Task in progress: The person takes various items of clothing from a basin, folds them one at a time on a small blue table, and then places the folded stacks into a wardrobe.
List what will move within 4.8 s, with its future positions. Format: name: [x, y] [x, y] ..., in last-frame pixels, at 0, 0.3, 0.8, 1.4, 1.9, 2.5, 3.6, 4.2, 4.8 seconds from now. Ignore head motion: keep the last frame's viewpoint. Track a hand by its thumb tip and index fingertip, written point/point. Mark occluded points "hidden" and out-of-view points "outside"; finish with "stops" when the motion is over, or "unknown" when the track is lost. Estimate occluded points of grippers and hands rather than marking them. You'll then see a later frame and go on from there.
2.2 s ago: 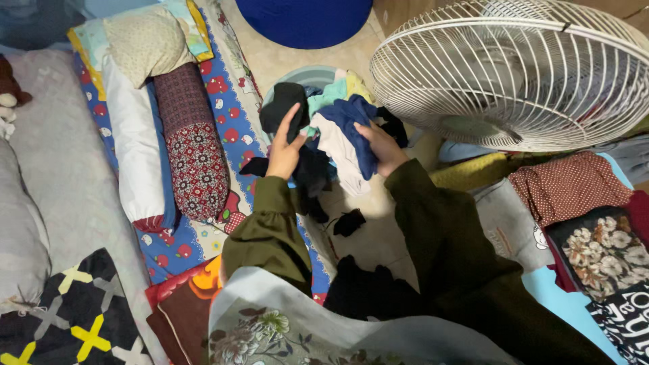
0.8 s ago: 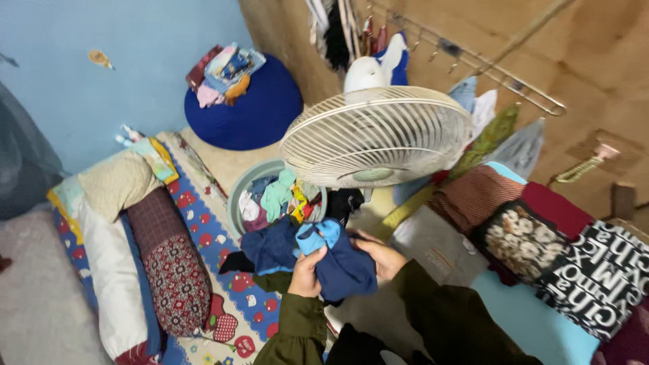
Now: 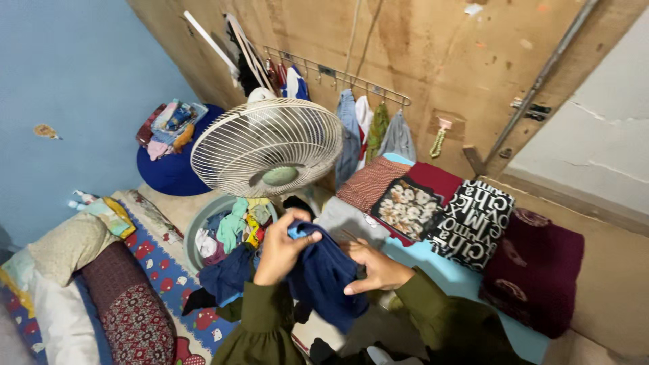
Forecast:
navy shorts with light blue stripes: [322, 276] [347, 266] [402, 222] [468, 210] [582, 140] [503, 241] [474, 236] [483, 223] [491, 219]
left hand: [318, 235]/[306, 225] [293, 202]/[280, 196] [383, 187]/[392, 179] [462, 150]/[471, 139] [522, 142]/[544, 94] [442, 259]/[445, 260] [437, 258]/[412, 244] [448, 231]/[433, 233] [454, 228]/[449, 233]
right hand: [345, 291]/[333, 263] [413, 252]/[420, 242] [454, 174]/[455, 164] [527, 184]/[514, 159] outside [527, 295]/[528, 279] [492, 233]/[503, 221] [503, 248]/[492, 250] [506, 264]/[505, 247]

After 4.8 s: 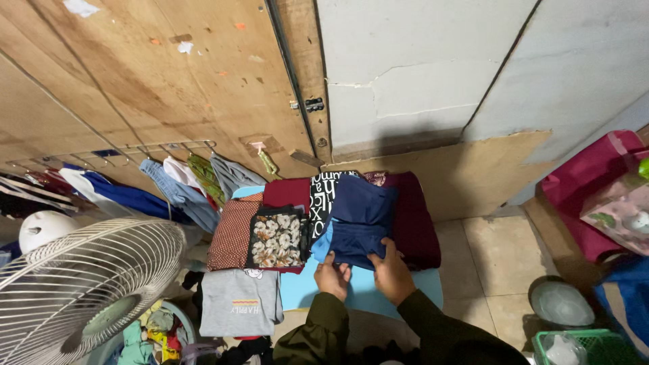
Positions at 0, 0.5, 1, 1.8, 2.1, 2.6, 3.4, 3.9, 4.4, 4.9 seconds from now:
navy shorts with light blue stripes: [357, 223] [367, 213] [381, 224] [261, 258] [267, 304] [262, 302] [262, 302] hidden hidden hidden
black garment with white letters: [321, 203] [321, 203] [321, 203] [321, 203] [321, 203] [321, 203] [352, 214] [425, 300] outside hidden
left hand: [331, 250]/[330, 256] [353, 236]/[355, 233] [375, 226]/[375, 221] [244, 262]/[233, 243] [239, 297]/[224, 294] [268, 276]/[249, 259] [336, 250]/[331, 233] [389, 293]/[402, 276] outside outside
right hand: [377, 269]/[369, 254] [390, 214]/[403, 206] [399, 243]/[399, 235] [269, 262]/[268, 254] [273, 293]/[274, 282] [326, 243]/[334, 225] [369, 232]/[370, 225] [431, 329]/[437, 295] outside outside

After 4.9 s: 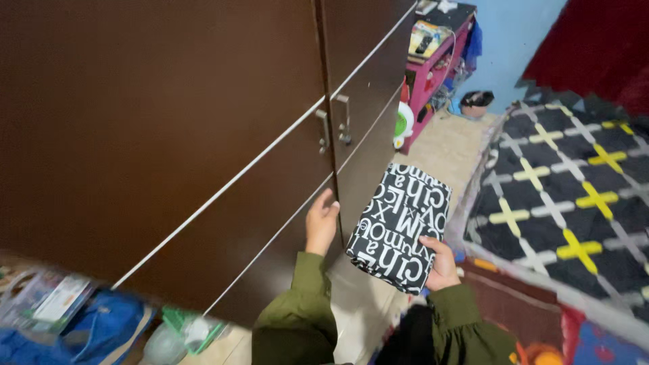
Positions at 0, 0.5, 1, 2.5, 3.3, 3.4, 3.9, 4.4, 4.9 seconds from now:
black garment with white letters: [400, 227] [380, 190] [283, 225] [272, 259] [280, 333] [280, 329] [288, 336] [117, 316] [117, 316]
brown wardrobe door: [193, 162] [149, 235] [91, 345] outside stops
left hand: [337, 204]/[329, 189] [310, 202]/[288, 198] [284, 282]/[284, 282] [262, 261]/[265, 251] [281, 332]/[286, 328] [281, 328]/[279, 335] [298, 306]/[291, 314] [285, 292]/[259, 299] [246, 234]/[213, 229]
right hand: [420, 243]/[405, 232] [406, 204]/[392, 202] [304, 196]/[285, 198] [300, 211]/[294, 222] [298, 294]/[294, 286] [299, 287]/[301, 285] [313, 297]/[317, 290] [317, 288]/[294, 273] [269, 226]/[243, 210]

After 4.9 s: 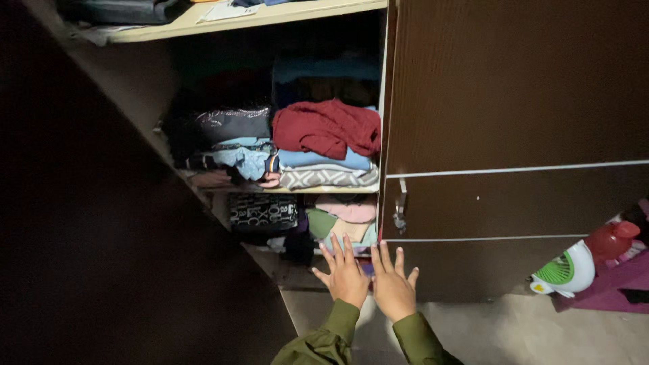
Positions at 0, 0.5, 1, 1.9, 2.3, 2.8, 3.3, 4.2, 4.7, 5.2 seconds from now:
maroon patterned cloth: outside outside outside [96, 298] [95, 297] [156, 289] outside outside [481, 6] hidden
left hand: [357, 264]/[344, 235] [357, 311]/[347, 269] outside [157, 361]/[136, 341] [151, 339]/[151, 339] [172, 306]/[214, 272] outside/[625, 359] [414, 137]/[406, 104] [382, 71]/[374, 54] [389, 70]/[382, 61]
right hand: [376, 280]/[374, 247] [374, 328]/[368, 287] outside [164, 280]/[188, 288] [165, 288]/[166, 289] [308, 273]/[303, 270] outside [561, 137]/[562, 102] [494, 48]/[506, 45] [481, 34]/[490, 29]

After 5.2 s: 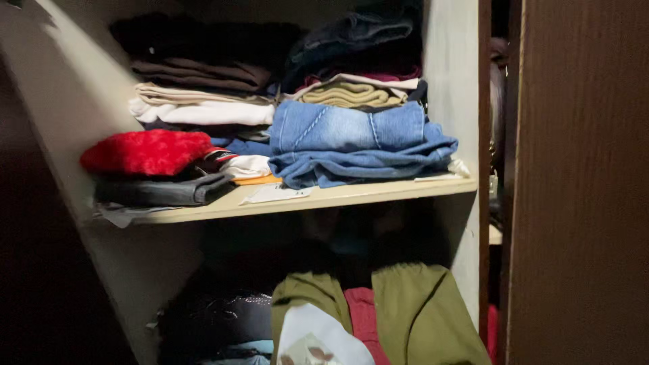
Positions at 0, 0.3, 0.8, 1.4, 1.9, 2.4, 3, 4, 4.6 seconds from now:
brown wardrobe door: [41, 264] [41, 264] [41, 264] [41, 264] [56, 309] [182, 267] [288, 261] hidden hidden
left hand: [317, 227]/[314, 216] [320, 231]/[316, 223] [324, 248]/[315, 245] [303, 294]/[276, 271] outside outside/[271, 349] outside/[284, 338] unknown
right hand: [388, 206]/[396, 201] [389, 213]/[397, 209] [372, 224]/[382, 217] [319, 291]/[321, 256] outside/[221, 353] outside/[290, 334] [335, 342]/[341, 300] unknown

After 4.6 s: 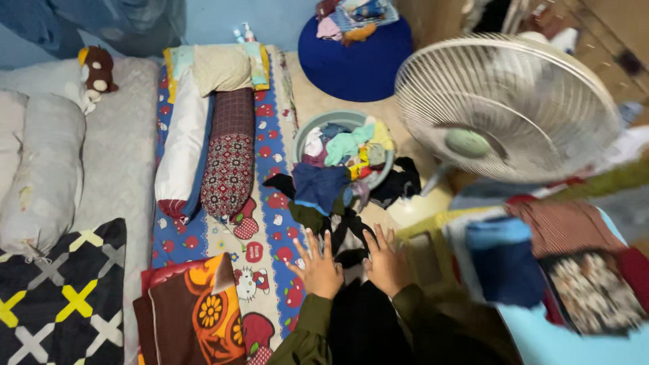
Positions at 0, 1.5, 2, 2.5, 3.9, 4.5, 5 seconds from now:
blue garment: [319, 187] [319, 187] [317, 182] [308, 160] [559, 234] [580, 242] [640, 266]
red and yellow jersey: [362, 162] [362, 162] [345, 141] [324, 87] outside outside outside
left hand: [338, 265]/[326, 231] [333, 206]/[327, 196] [322, 191]/[317, 189] [316, 176]/[304, 169] [542, 217]/[534, 201] [588, 206]/[597, 197] outside
right hand: [368, 262]/[367, 232] [357, 195]/[363, 182] [365, 182]/[370, 178] [347, 153]/[349, 139] outside [576, 272]/[605, 257] outside

